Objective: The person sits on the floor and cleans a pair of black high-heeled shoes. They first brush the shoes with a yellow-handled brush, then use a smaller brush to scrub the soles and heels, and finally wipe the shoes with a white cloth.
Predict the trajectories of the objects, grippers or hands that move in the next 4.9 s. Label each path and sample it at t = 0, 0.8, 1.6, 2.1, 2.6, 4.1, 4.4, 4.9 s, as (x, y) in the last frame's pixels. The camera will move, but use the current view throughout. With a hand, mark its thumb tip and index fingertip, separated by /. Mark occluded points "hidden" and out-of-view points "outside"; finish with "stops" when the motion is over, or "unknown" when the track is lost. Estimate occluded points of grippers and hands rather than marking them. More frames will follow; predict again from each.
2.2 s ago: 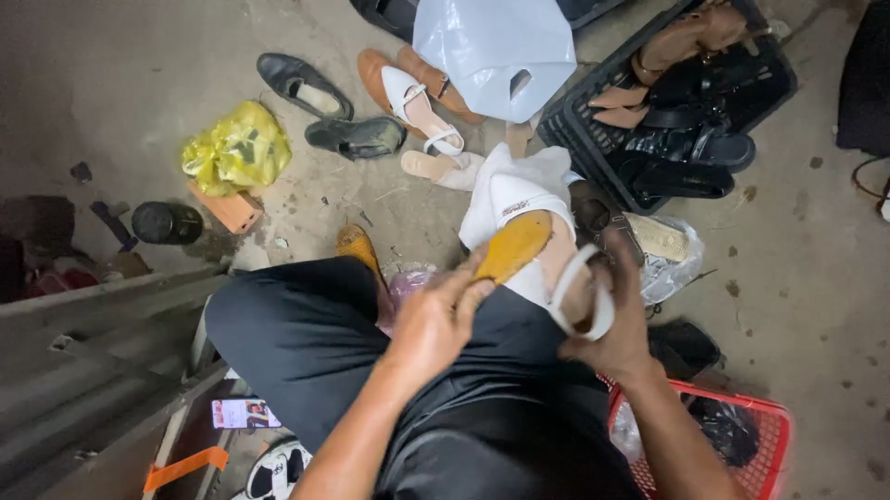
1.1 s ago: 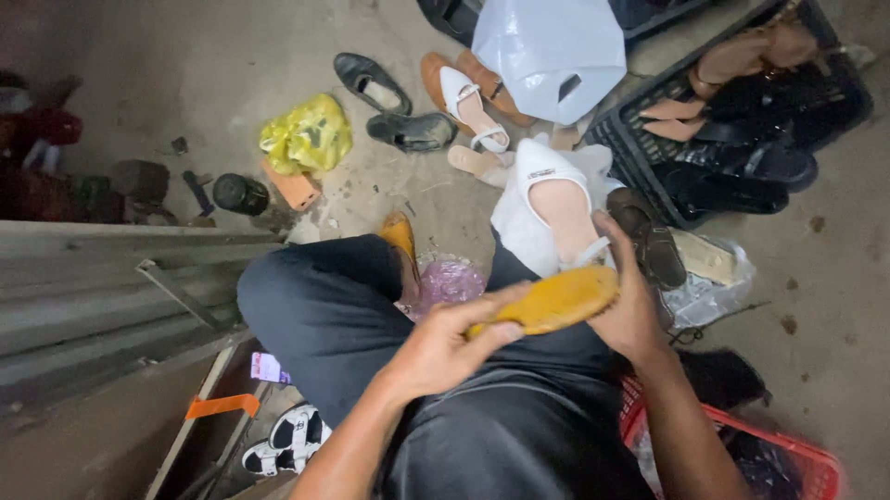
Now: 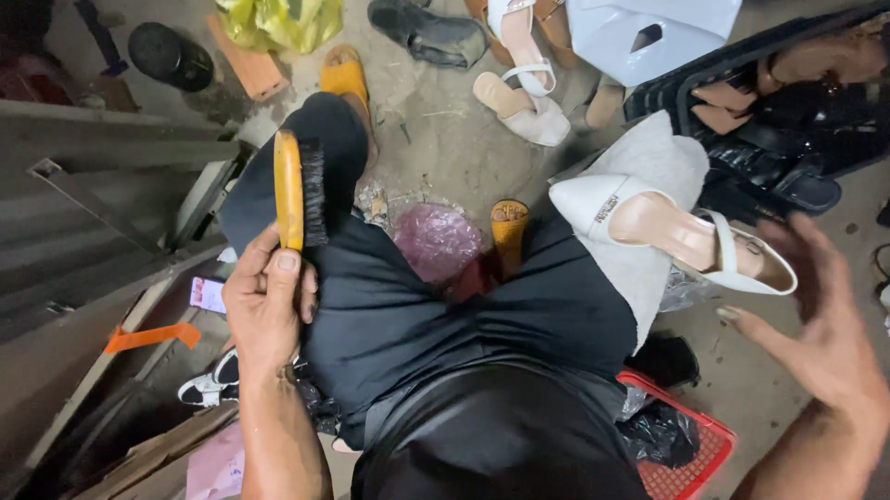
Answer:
yellow-handled shoe brush: (296, 192) (283, 208) (266, 201) (254, 204) (279, 184) outside (286, 10) (243, 53)
pink plastic bag: (437, 240) (426, 229) (370, 119) (652, 134) outside (461, 67) (377, 65) (313, 54)
left hand: (290, 253)/(285, 220) (277, 261)/(268, 228) (259, 254)/(258, 220) (250, 256)/(251, 220) (302, 240)/(286, 218) (370, 81)/(368, 92) (332, 74)/(331, 86) (256, 102)/(245, 58)
right hand: (733, 322)/(796, 220) (423, 275)/(427, 256) (378, 91)/(389, 93) unknown

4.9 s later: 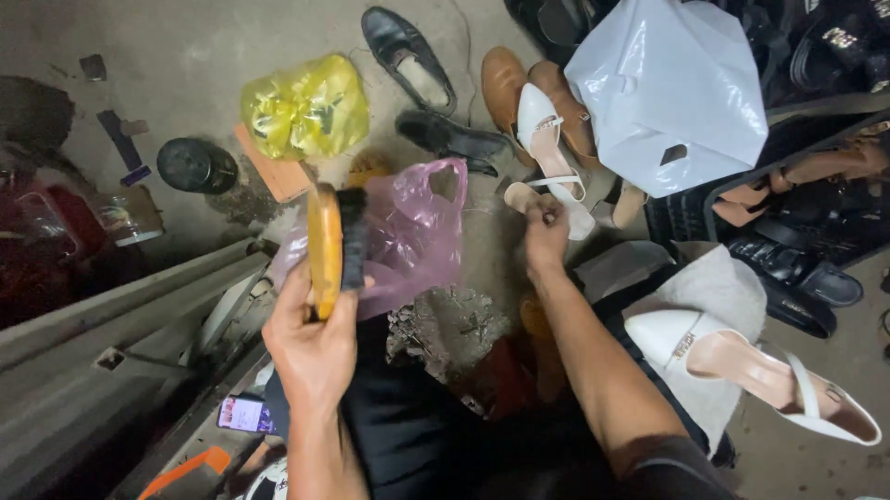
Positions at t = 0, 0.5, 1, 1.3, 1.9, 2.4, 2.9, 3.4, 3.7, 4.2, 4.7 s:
yellow-handled shoe brush: (332, 247) (352, 285) (352, 277) (377, 256) (400, 248) (482, 392) (515, 377) (494, 356) (520, 368) (523, 397) (551, 427)
white pointed high-heeled shoe: (744, 369) (744, 369) (744, 369) (744, 369) (744, 369) (744, 369) (744, 369) (744, 369) (744, 369) (754, 417) (616, 496)
white pointed high-heeled shoe: (551, 146) (551, 146) (548, 159) (535, 144) (607, 378) (597, 482) (594, 458) (592, 435) (601, 447) (614, 460) hidden
pink plastic bag: (396, 239) (368, 216) (387, 233) (389, 235) (421, 292) (503, 348) (574, 365) (583, 416) (612, 420) (619, 439) (634, 429)
left hand: (344, 293)/(334, 252) (356, 315)/(333, 271) (357, 315)/(332, 273) (369, 294)/(358, 253) (386, 302)/(375, 247) (478, 412)/(482, 365) (508, 408)/(510, 360) (519, 403)/(528, 395) (528, 416)/(545, 387) (541, 440)/(536, 422) (544, 446)/(554, 403)
right hand: (533, 205)/(543, 202) (568, 204)/(588, 184) (580, 205)/(585, 202) (565, 194)/(577, 179) (662, 378)/(654, 375) (608, 422)/(588, 400) (512, 373)/(491, 358) (612, 425)/(606, 403) (773, 446)/(808, 383) outside/(748, 468) outside

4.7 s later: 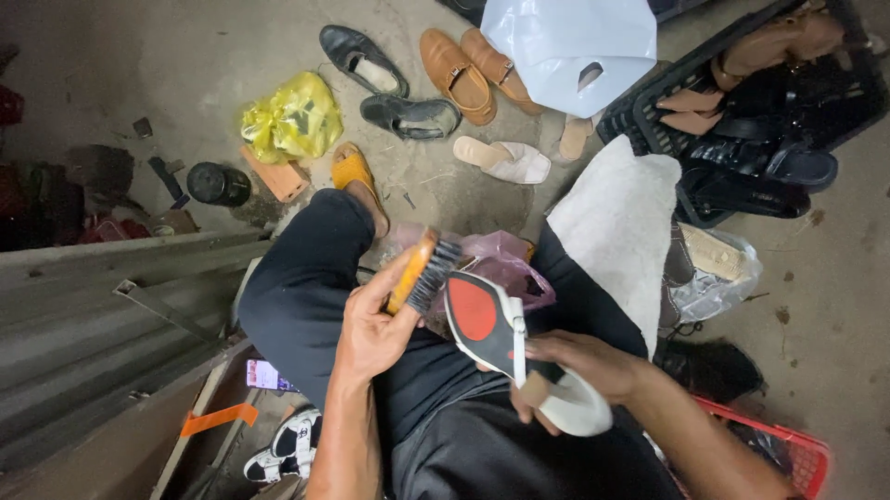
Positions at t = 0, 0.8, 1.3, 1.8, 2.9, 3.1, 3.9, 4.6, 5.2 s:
yellow-handled shoe brush: (421, 272) (473, 336) (521, 360) (418, 291) (326, 258) (319, 239) (189, 266) (456, 139) (521, 249)
white pointed high-heeled shoe: (521, 350) (475, 276) (461, 290) (444, 308) (407, 295) (405, 307) (378, 292) hidden hidden
white pointed high-heeled shoe: hidden hidden hidden hidden (434, 268) (430, 268) (413, 268) hidden hidden
pink plastic bag: (498, 268) (494, 266) (465, 280) (473, 285) (417, 282) (422, 293) (389, 283) (681, 207) (636, 248)
left hand: (421, 291)/(418, 250) (466, 347)/(475, 302) (466, 362)/(505, 323) (398, 326)/(406, 270) (339, 302)/(327, 255) (340, 284)/(333, 252) (292, 276)/(282, 272) (521, 201)/(497, 209) (544, 286)/(533, 294)
right hand: (520, 343)/(510, 389) (486, 294)/(471, 285) (409, 310)/(407, 288) (482, 291)/(503, 267) (482, 322)/(484, 302) (470, 340)/(481, 340) (467, 313)/(460, 309) (670, 333)/(643, 334) (564, 250)/(558, 239)

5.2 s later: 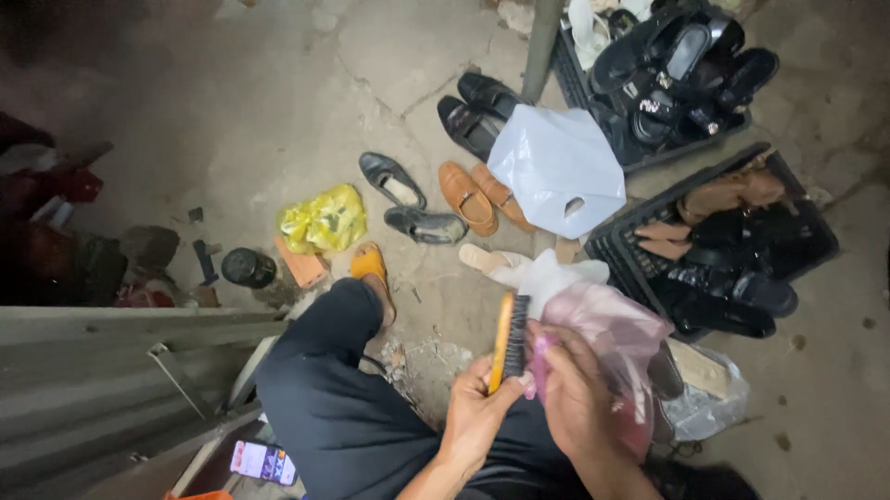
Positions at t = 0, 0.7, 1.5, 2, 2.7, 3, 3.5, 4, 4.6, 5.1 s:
yellow-handled shoe brush: (508, 340) (486, 327) (516, 301) (433, 290) (562, 196) (533, 301) (527, 337) (597, 396) (558, 282) (578, 336)
pink plastic bag: (605, 347) (604, 349) (605, 370) (606, 373) (636, 409) (622, 363) (594, 362) (608, 360) (578, 386) (604, 375)
left hand: (527, 375)/(517, 382) (520, 355)/(512, 378) (570, 366)/(567, 355) (503, 344)/(497, 328) (638, 310)/(648, 272) (605, 382)/(606, 364) (557, 370)/(542, 381) (574, 415)/(579, 416) (574, 331)/(555, 311) (545, 374)/(549, 376)
right hand: (545, 344)/(540, 335) (538, 352)/(541, 339) (622, 388)/(613, 367) (536, 473)/(556, 446) (724, 463)/(723, 447) (688, 394)/(660, 355) (600, 365)/(604, 325) (616, 439)/(611, 423) (630, 449)/(618, 442) (630, 433)/(623, 419)

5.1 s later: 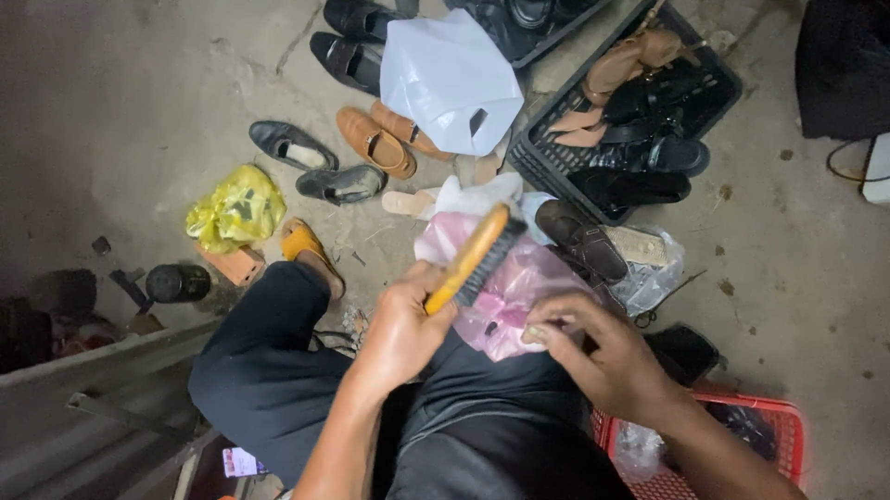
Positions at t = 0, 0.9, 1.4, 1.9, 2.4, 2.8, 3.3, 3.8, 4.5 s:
yellow-handled shoe brush: (476, 258) (469, 291) (473, 294) (460, 253) (520, 279) (502, 257) (551, 277) (535, 296) (122, 194)
pink plastic bag: (508, 289) (483, 282) (492, 260) (517, 263) (514, 244) (518, 230) (529, 236) (520, 243) (222, 223)
left hand: (454, 305)/(457, 306) (486, 316)/(480, 337) (481, 305)/(483, 308) (490, 301)/(473, 316) (513, 314)/(491, 315) (507, 298)/(507, 308) (515, 320)/(513, 318) (495, 330)/(504, 303) (174, 217)/(167, 234)
right hand: (540, 336)/(532, 325) (520, 302)/(516, 290) (504, 303)/(505, 298) (501, 304)/(497, 304) (551, 286)/(548, 276) (574, 277)/(575, 270) (574, 282)/(595, 299) (561, 311)/(588, 318) (466, 277)/(475, 232)

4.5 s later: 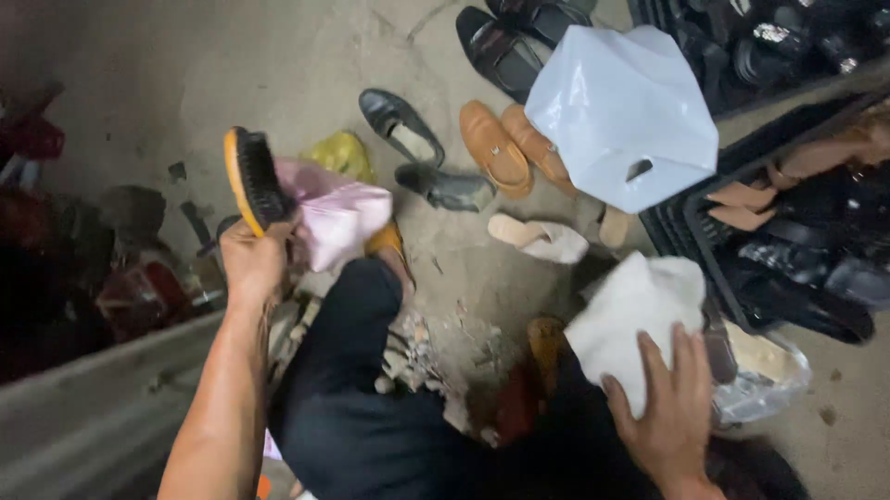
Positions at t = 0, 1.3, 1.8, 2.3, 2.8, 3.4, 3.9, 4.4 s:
yellow-handled shoe brush: (254, 181) hidden hidden (237, 344) (398, 353) (501, 324) (529, 370) (507, 349)
pink plastic bag: (331, 212) (303, 127) stops
black heeled shoe with buckle: (814, 311) (814, 311) (762, 286) (817, 324) (665, 344) (617, 390) (603, 418) (608, 411)
right hand: (610, 381)/(642, 339) (792, 331)/(828, 311) (811, 310)/(832, 296) outside/(875, 371) (740, 436)/(733, 389) (640, 442)/(673, 393) (643, 456)/(650, 429) (645, 464)/(668, 429)

